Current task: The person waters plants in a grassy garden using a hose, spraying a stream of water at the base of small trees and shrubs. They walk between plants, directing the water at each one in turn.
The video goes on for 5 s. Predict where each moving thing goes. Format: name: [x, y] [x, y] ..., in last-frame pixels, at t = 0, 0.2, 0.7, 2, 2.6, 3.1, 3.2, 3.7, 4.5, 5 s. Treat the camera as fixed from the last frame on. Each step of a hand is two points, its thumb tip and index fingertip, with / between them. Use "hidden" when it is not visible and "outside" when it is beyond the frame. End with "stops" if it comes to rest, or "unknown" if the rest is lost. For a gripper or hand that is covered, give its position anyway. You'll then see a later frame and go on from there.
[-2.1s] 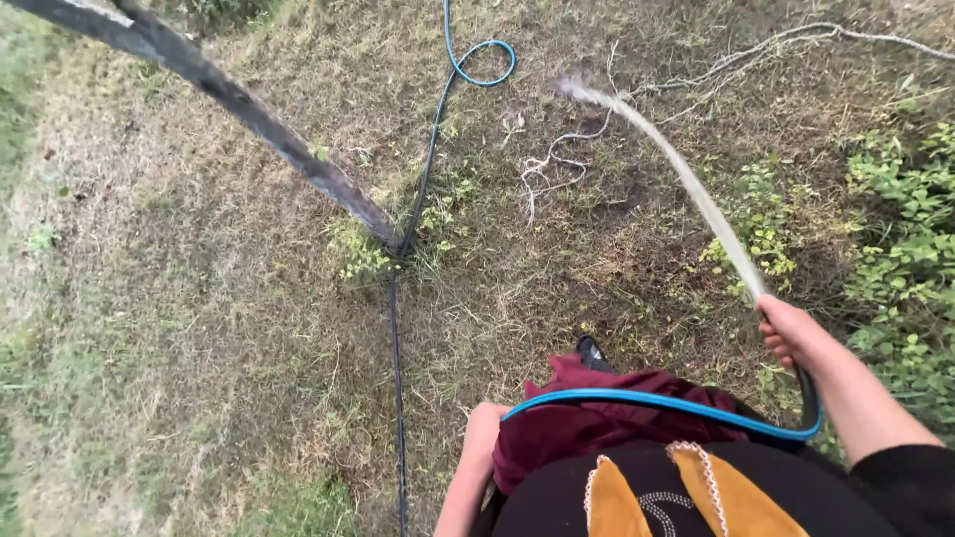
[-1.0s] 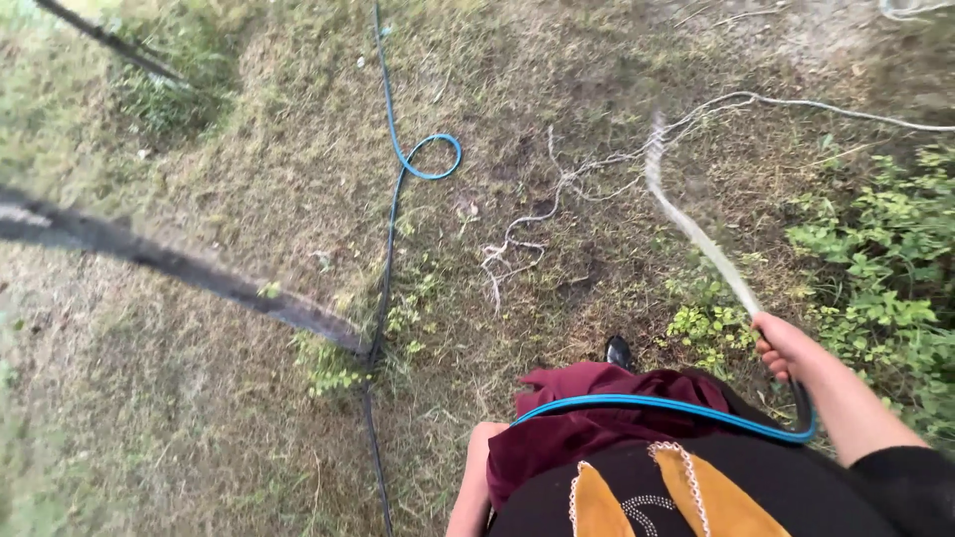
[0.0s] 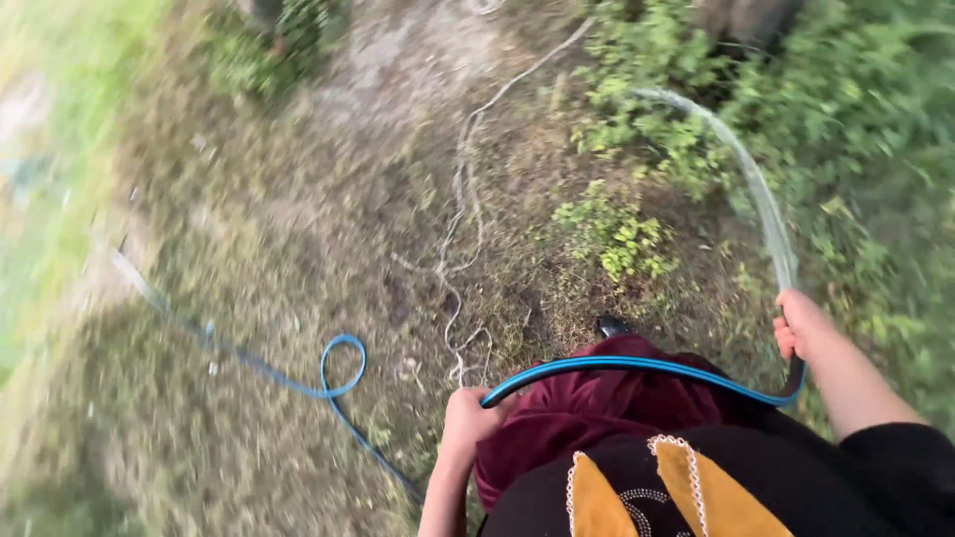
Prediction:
blue and black garden hose: [634, 362] [644, 378] [672, 395] [753, 404] [751, 405] [741, 393] [743, 393] [748, 404] [734, 402] [697, 393]
left hand: [512, 396]/[498, 412] [525, 389]/[508, 401] [554, 391]/[537, 399] [630, 390]/[618, 387] [630, 391]/[616, 393] [627, 391]/[607, 394] [626, 392]/[604, 395] [629, 398]/[608, 401] [621, 419]/[604, 418] [593, 435]/[577, 441]
right hand: [774, 300]/[784, 318] [775, 343]/[785, 364] [788, 334]/[803, 356] [906, 290]/[918, 313] [904, 295]/[920, 317] [898, 319]/[909, 339] [880, 326]/[894, 348] [857, 310]/[875, 331] [789, 294]/[817, 312] [729, 273]/[754, 284]

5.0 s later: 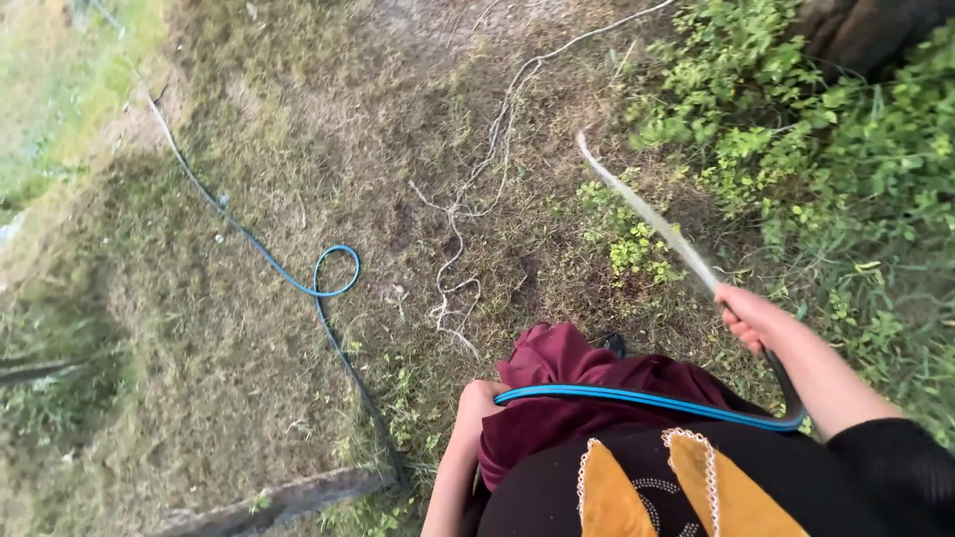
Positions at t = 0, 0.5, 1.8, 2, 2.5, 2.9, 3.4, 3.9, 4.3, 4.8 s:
blue and black garden hose: [639, 398] [584, 366] [545, 334] [546, 329] [543, 325] [540, 326] [522, 332] [488, 355] [465, 356] [406, 266]
left hand: [524, 404]/[508, 406] [471, 390]/[462, 394] [450, 409]/[446, 418] [454, 412]/[455, 421] [463, 419]/[460, 435] [470, 428]/[468, 444] [461, 437]/[460, 452] [427, 459]/[425, 466] [406, 456]/[407, 475] [370, 370]/[376, 382]
right hand: [718, 296]/[739, 314] [668, 261]/[687, 279] [585, 207]/[603, 214] [581, 215]/[601, 219] [551, 216]/[570, 217] [534, 208]/[553, 208] [511, 227]/[527, 223] [478, 253]/[492, 248] [437, 238]/[449, 234] [389, 174]/[399, 165]

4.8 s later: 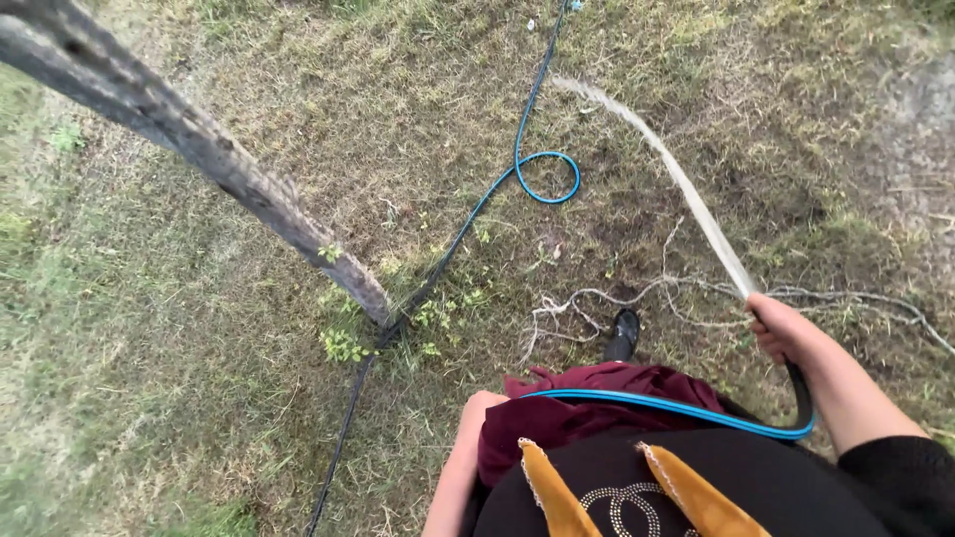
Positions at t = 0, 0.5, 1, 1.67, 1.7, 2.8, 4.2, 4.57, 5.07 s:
blue and black garden hose: [645, 400] [716, 321] [722, 307] [692, 210] [688, 206] [680, 116] outside outside outside
left hand: [520, 413]/[510, 422] [579, 366]/[566, 378] [557, 327]/[543, 336] [565, 221]/[552, 234] [563, 215]/[550, 228] [549, 143]/[536, 158] [554, 7]/[550, 27] outside outside
right hand: [744, 308]/[765, 325] [813, 234]/[831, 255] [843, 243]/[856, 262] [790, 147]/[808, 161] [789, 141]/[806, 154] [778, 33]/[789, 50] outside outside outside

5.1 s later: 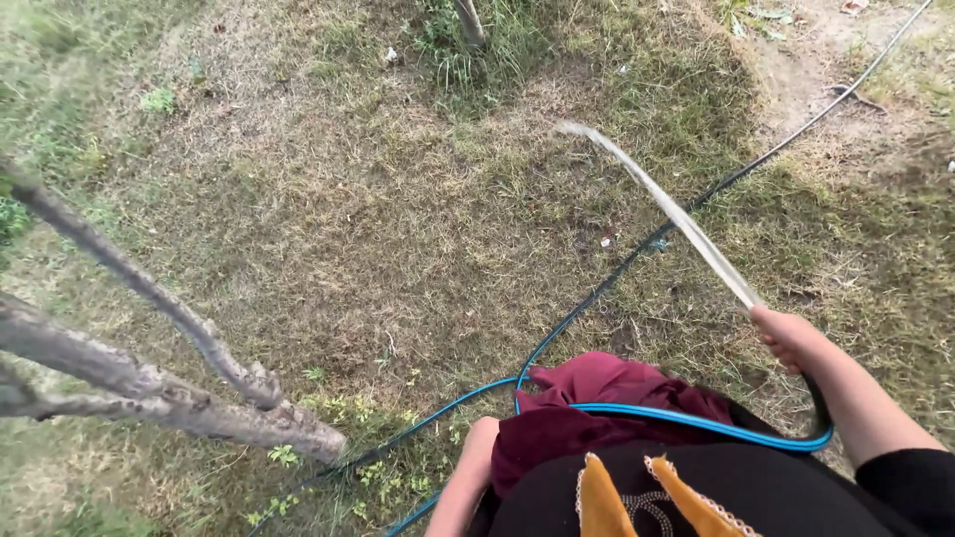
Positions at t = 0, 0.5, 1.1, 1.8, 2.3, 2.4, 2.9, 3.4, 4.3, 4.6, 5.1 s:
blue and black garden hose: [664, 415] [686, 373] [761, 310] [763, 407] [785, 409] [795, 409] [830, 410] [858, 352] outside outside outside
right hand: [751, 316]/[769, 338] [819, 290]/[843, 322] [897, 324]/[917, 351] [893, 357]/[917, 385] [944, 392]/outside outside outside outside outside outside outside

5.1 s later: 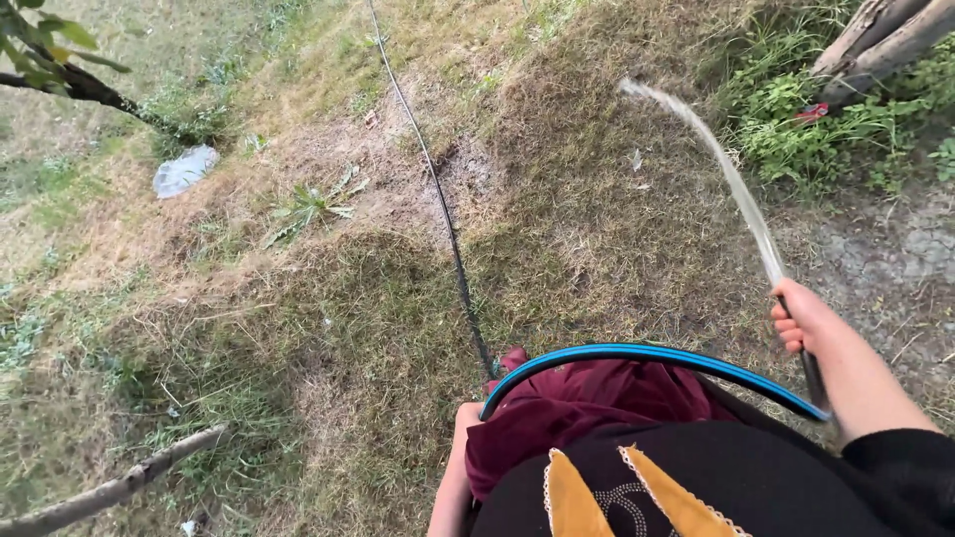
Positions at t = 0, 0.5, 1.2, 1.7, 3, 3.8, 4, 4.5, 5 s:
blue and black garden hose: [634, 352] [638, 353] [614, 372] [611, 421] [605, 426] stops
left hand: [509, 413]/[500, 427] [499, 418]/[500, 424] [477, 421]/[478, 431] [481, 425]/[484, 425] [481, 438]/[482, 436] [478, 441]/[478, 439] [479, 443]/[480, 443] [477, 442]/[479, 438] [480, 437]/[482, 435]
right hand: [771, 292]/[787, 312] [792, 284]/[805, 306] [768, 310]/[781, 332] [738, 328]/[751, 351] [702, 322]/[720, 342] [688, 323]/[707, 342] [692, 313]/[711, 331] stops

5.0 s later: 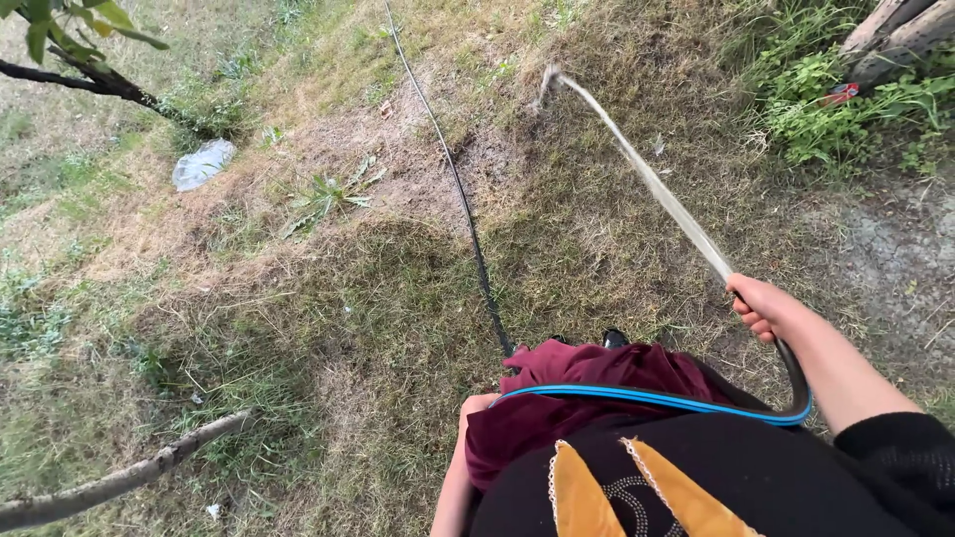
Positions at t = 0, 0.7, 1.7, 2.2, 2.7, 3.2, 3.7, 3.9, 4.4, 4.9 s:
blue and black garden hose: [639, 394] [639, 389] [647, 388] [651, 384] [652, 385] [653, 388] [657, 391] [663, 395] [682, 414] [694, 434]
left hand: [515, 408]/[517, 406] [514, 404]/[516, 409] [523, 408]/[525, 405] [529, 407]/[529, 406] [531, 406]/[529, 403] [525, 387]/[530, 387] [535, 396]/[539, 394] [543, 398]/[544, 392] [557, 380]/[561, 377] [581, 378]/[591, 371]
right hand: [728, 286]/[749, 303] [739, 279]/[760, 297] [778, 282]/[791, 304] [798, 288]/[805, 311] [804, 308]/[811, 329] [781, 341]/[793, 361] [781, 362]/[792, 382] [802, 379]/[811, 399] [837, 441]/[836, 462] [864, 489]/[853, 507]

